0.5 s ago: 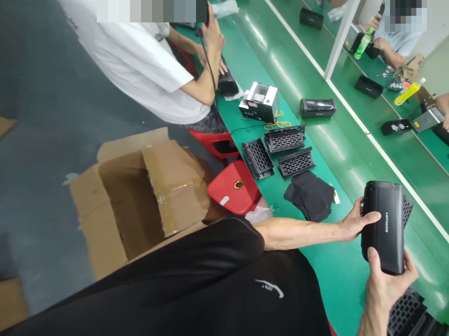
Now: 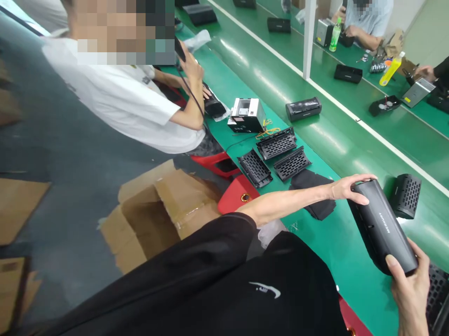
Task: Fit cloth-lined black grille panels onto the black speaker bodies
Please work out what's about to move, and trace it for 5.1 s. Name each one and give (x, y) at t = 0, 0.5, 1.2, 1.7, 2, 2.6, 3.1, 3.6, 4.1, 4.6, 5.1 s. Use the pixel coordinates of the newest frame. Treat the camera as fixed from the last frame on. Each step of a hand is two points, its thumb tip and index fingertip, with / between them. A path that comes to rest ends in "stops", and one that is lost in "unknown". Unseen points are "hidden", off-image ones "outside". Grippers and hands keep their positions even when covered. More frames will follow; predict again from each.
black speaker body: (384, 227) (396, 222) (397, 237) (358, 225) (385, 183) (396, 187) (408, 191) stops
black grille panel: (368, 235) hidden hidden (350, 232) (380, 189) hidden hidden hidden hidden hidden hidden
black mesh cloth piece: hidden hidden hidden hidden hidden (316, 194) (318, 197) (333, 207) (359, 218) stops
left hand: (368, 205)/(380, 179) (362, 207)/(368, 207) (357, 224)/(363, 197) (351, 201)/(347, 198) (333, 170)/(332, 173) (306, 194)/(304, 194) (323, 196)/(317, 198) (317, 193)/(315, 196) (307, 190)/(307, 192) (251, 182)/(245, 188) unknown
right hand: (389, 255)/(409, 243) (372, 242)/(409, 222) (384, 267)/(410, 252) (361, 250)/(361, 245) (387, 204)/(376, 201) (322, 203)/(324, 210) (325, 205)/(326, 212) (349, 214)/(349, 221) (365, 227)/(369, 233) unknown

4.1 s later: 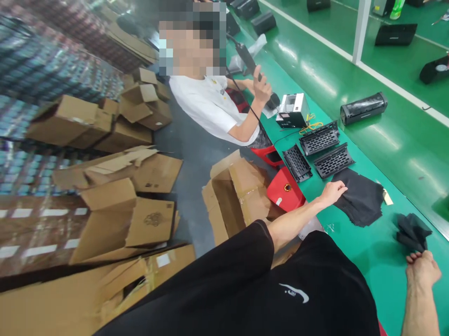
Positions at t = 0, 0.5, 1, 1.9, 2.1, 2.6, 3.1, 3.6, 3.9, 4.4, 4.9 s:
black grille panel: (297, 162) (297, 162) (294, 159) (289, 153) (313, 174) (382, 255) (384, 257) (386, 257) (392, 258) (388, 269) (399, 272)
black mesh cloth piece: (360, 198) (360, 198) (360, 198) (356, 197) (391, 236) (419, 301) (383, 262) (380, 261) (386, 260) (380, 269) (389, 270)
left hand: (347, 189)/(346, 190) (292, 173)/(288, 178) unknown

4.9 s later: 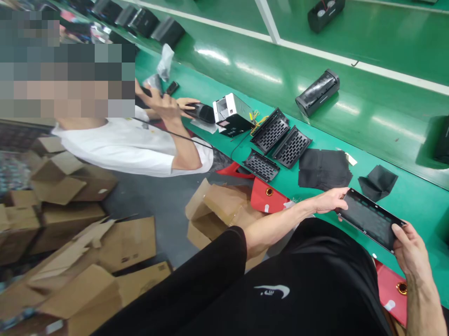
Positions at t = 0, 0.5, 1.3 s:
right hand: (393, 224)/(393, 221) (394, 230)/(398, 228) (392, 234)/(401, 229)

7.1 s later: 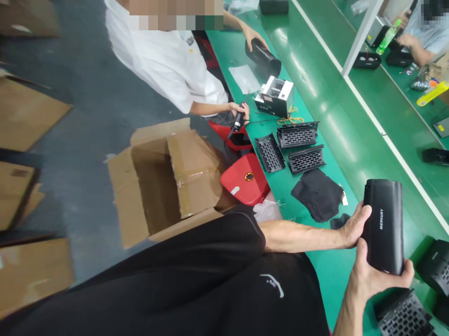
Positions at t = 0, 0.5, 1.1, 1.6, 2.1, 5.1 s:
black speaker body: (383, 226) (391, 254) (402, 259) (363, 254) (353, 254) (398, 228)
black grille panel: (270, 153) (270, 153) (270, 153) (270, 153) (270, 153) (373, 262)
left hand: (370, 207)/(372, 203) (382, 227)/(410, 206) (373, 226)/(375, 212) (361, 238)/(368, 211) (359, 244)/(367, 215) (278, 184)/(274, 185)

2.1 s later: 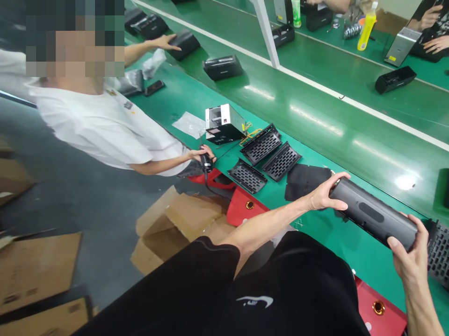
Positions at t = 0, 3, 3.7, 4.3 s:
black speaker body: (373, 214) (408, 170) stops
black grille panel: (247, 176) (384, 214) (386, 208) (386, 208)
black grille panel: hidden (254, 186) (343, 232) (339, 232)
black mesh cloth piece: (338, 206) (338, 206) (338, 206) (389, 211)
left hand: (349, 210)/(351, 178) (267, 195)/(266, 198) (329, 217)/(326, 218) (338, 194)/(340, 195)
right hand: (387, 237)/(408, 216) (395, 222)/(400, 225) (358, 234)/(364, 233) (395, 216)/(391, 221)

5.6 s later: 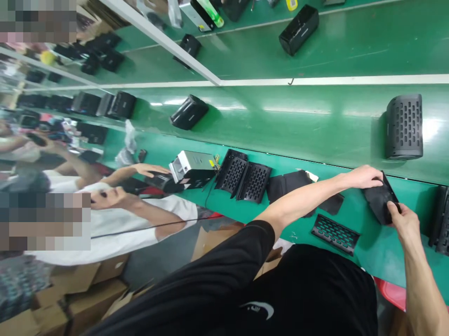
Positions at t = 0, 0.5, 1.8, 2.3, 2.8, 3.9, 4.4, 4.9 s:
black grille panel: (382, 198) (378, 197) (375, 205) (378, 198) (377, 194) stops
black mesh cloth piece: (333, 203) (333, 203) (333, 203) (333, 203) (333, 203) (352, 207) (345, 233) (343, 233)
left hand: (380, 186)/(380, 186) (375, 177)/(375, 174) (356, 188)/(361, 179) (358, 183)/(364, 175) (349, 174)/(353, 168) (341, 202)/(337, 198) (330, 221)/(327, 220) (328, 218)/(328, 209)

